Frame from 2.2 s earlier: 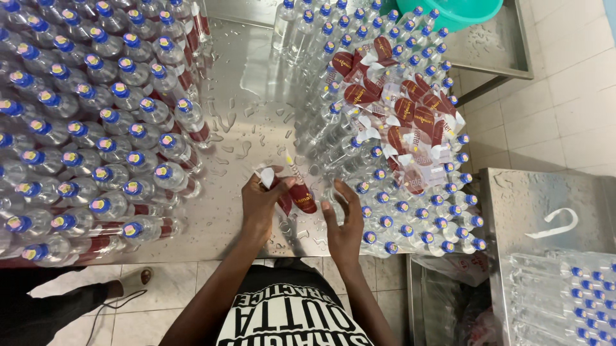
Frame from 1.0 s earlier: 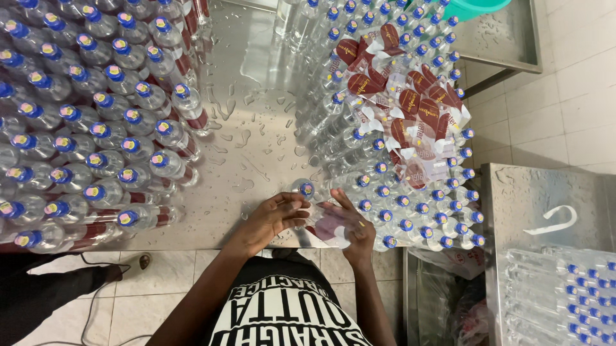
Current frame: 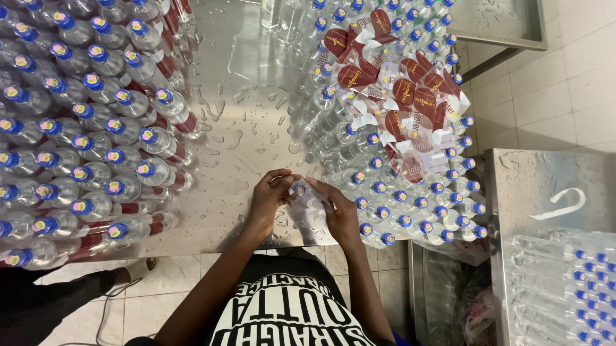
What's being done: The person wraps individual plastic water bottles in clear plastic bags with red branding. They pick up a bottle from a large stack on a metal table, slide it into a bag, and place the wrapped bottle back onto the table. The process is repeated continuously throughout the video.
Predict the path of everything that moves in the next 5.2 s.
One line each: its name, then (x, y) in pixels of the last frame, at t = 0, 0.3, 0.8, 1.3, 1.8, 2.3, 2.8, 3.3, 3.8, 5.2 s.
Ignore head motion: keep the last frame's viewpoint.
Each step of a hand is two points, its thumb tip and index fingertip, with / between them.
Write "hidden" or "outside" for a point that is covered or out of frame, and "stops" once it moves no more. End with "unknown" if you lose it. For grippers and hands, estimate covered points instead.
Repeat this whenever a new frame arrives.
clear water bottle with blue cap: (298, 195) (298, 195) (298, 198) (297, 197) (223, 157) (193, 136) (186, 133) stops
clear water bottle with blue cap: (358, 227) (358, 227) (358, 227) (358, 227) (358, 227) (358, 227) (358, 227) (326, 233) (268, 209) (261, 212)
clear plastic sleeve with red branding: (306, 203) (302, 201) (296, 204) (294, 209) (227, 172) (201, 145) (195, 143) stops
clear plastic sleeve with red branding: hidden hidden hidden hidden hidden hidden (433, 113) (356, 151) (299, 177) (285, 218)
left hand: (291, 180)/(290, 173) (276, 196)/(283, 184) (277, 201)/(281, 183) (306, 199)/(302, 178) (232, 155)/(221, 142) (178, 130)/(182, 110) (341, 242)/(338, 203) (339, 243)/(334, 220) (284, 224)/(265, 184) (260, 236)/(268, 211)
right hand: (320, 197)/(313, 182) (308, 200)/(304, 178) (280, 200)/(299, 185) (279, 195)/(292, 188) (315, 188)/(330, 164) (427, 130)/(427, 117) (426, 130)/(428, 123) (378, 168)/(371, 160) (326, 184)/(322, 168) (302, 211)/(303, 200)

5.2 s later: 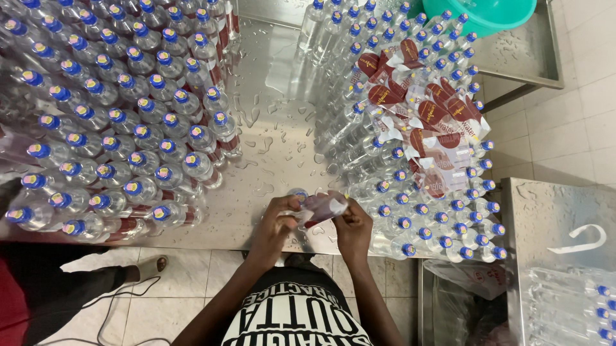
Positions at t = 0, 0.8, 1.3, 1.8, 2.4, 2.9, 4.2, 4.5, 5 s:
clear water bottle with blue cap: (297, 199) (297, 199) (300, 203) (299, 203) (208, 197) (202, 195) stops
clear plastic sleeve with red branding: (321, 208) (302, 205) (297, 211) (297, 214) (252, 206) (212, 198) stops
clear plastic sleeve with red branding: hidden hidden hidden hidden hidden (440, 168) (377, 222) (361, 247) (346, 231)
left hand: (297, 222)/(302, 203) (284, 216)/(290, 192) (288, 211)/(283, 185) (308, 205)/(301, 187) (217, 198)/(199, 184) (326, 214)/(313, 190) (362, 232)/(349, 194) (357, 236)/(345, 208) (354, 232)/(335, 221)
right hand: (332, 208)/(334, 197) (303, 218)/(309, 183) (287, 209)/(304, 186) (282, 209)/(306, 188) (284, 213)/(288, 182) (441, 175)/(447, 148) (374, 208)/(371, 191) (362, 225)/(363, 206) (345, 231)/(348, 221)

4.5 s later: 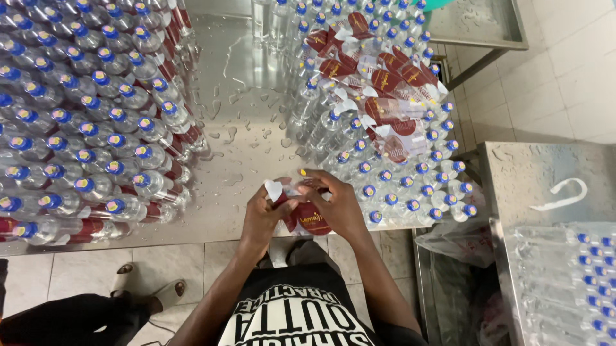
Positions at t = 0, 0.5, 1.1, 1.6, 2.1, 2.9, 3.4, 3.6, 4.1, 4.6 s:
clear water bottle with blue cap: hidden (284, 183) (284, 183) (284, 183) (284, 183) (286, 192) (246, 188) (206, 164) (184, 150) (184, 150)
clear plastic sleeve with red branding: (302, 209) (292, 198) (296, 204) (290, 191) (291, 194) (289, 209) (254, 201) (212, 179) (203, 169) (196, 161)
clear plastic sleeve with red branding: hidden hidden hidden hidden hidden hidden hidden hidden (395, 142) (406, 132)
left hand: (298, 199)/(289, 175) (301, 198)/(284, 191) (266, 190)/(268, 183) (267, 187)/(269, 178) (272, 206)/(270, 186) (292, 191)/(283, 174) (243, 184)/(235, 173) (212, 161)/(197, 148) (243, 154)/(222, 136) (338, 174)/(332, 148)
right hand: (303, 188)/(302, 169) (293, 199)/(296, 189) (313, 200)/(304, 180) (310, 189)/(300, 174) (278, 208)/(292, 174) (275, 211)/(281, 184) (247, 204)/(250, 172) (264, 207)/(261, 172) (411, 168)/(402, 138) (415, 143)/(413, 137)

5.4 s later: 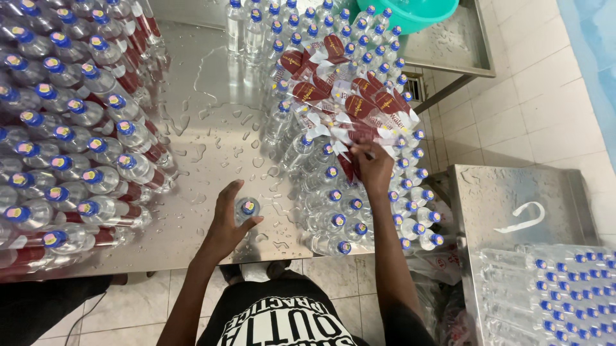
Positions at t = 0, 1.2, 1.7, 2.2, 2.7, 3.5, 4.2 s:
clear water bottle with blue cap: (248, 210) (248, 210) (248, 210) (248, 210) (241, 214) (243, 214) (214, 207)
clear plastic sleeve with red branding: (362, 137) (267, 207) (261, 217) (252, 212) (250, 218) (251, 225) (227, 216)
left hand: (261, 218)/(242, 184) (275, 215)/(258, 198) (226, 212)/(231, 204) (233, 226)/(232, 202) (228, 230)/(226, 204) (251, 215)/(245, 196) (216, 208)/(209, 191)
right hand: (350, 150)/(354, 147) (277, 215)/(279, 197) (278, 216)/(271, 215) (255, 223)/(245, 197) (232, 226)/(255, 196) (229, 221)/(254, 195) (231, 227)/(247, 192)

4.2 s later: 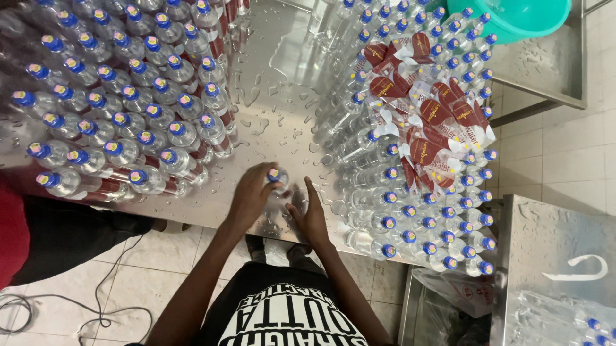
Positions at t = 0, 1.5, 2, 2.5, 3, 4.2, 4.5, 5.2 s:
clear water bottle with blue cap: (278, 183) (213, 155) stops
clear water bottle with blue cap: (368, 243) (368, 243) (364, 243) (314, 200) stops
clear plastic sleeve with red branding: (282, 193) (222, 164) stops
clear plastic sleeve with red branding: hidden (358, 210) (317, 208) (271, 203) (318, 205) (318, 197) (317, 198) (315, 205)
left hand: (279, 184)/(275, 166) (356, 186)/(359, 172) (313, 207)/(310, 196) (275, 196)/(267, 185) (322, 219)/(310, 195) (294, 206)/(302, 188) (293, 209)/(298, 189) (322, 199)/(319, 181)
right hand: (287, 205)/(308, 176) (388, 208)/(370, 206) (367, 247)/(377, 247) (309, 203)/(315, 189) (319, 215)/(327, 196) (329, 209)/(326, 186) (301, 206)/(329, 175) (299, 204)/(319, 182)

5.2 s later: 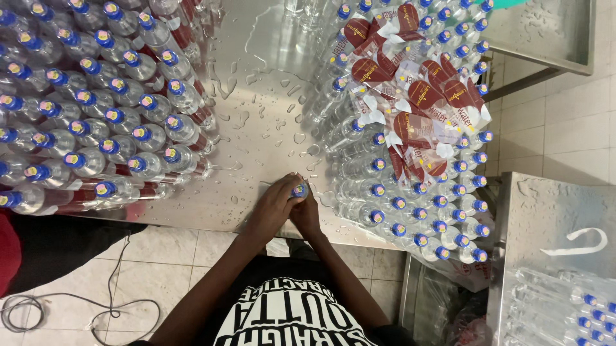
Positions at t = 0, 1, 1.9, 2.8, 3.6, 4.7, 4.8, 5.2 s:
clear water bottle with blue cap: (298, 195) (191, 40) hidden (187, 46) stops
clear water bottle with blue cap: hidden hidden (371, 212) (295, 196) hidden (290, 197) stops
clear plastic sleeve with red branding: (297, 204) (202, 59) hidden (197, 65) stops
clear plastic sleeve with red branding: hidden hidden (417, 160) (356, 174) (301, 190) (307, 226) (308, 228) (302, 225)
left hand: (303, 198)/(300, 179) (173, 35)/(173, 38) (377, 242)/(377, 199) (300, 210)/(297, 181) (318, 202)/(304, 181) (276, 213)/(286, 201) (277, 209)/(284, 196) (280, 191)/(281, 179)
right hand: (284, 201)/(304, 176) (366, 182)/(372, 165) (421, 172)/(424, 151) (382, 182)/(390, 170) (301, 213)/(329, 183) (314, 223)/(310, 216) (317, 222)/(313, 217) (319, 215)/(309, 213)

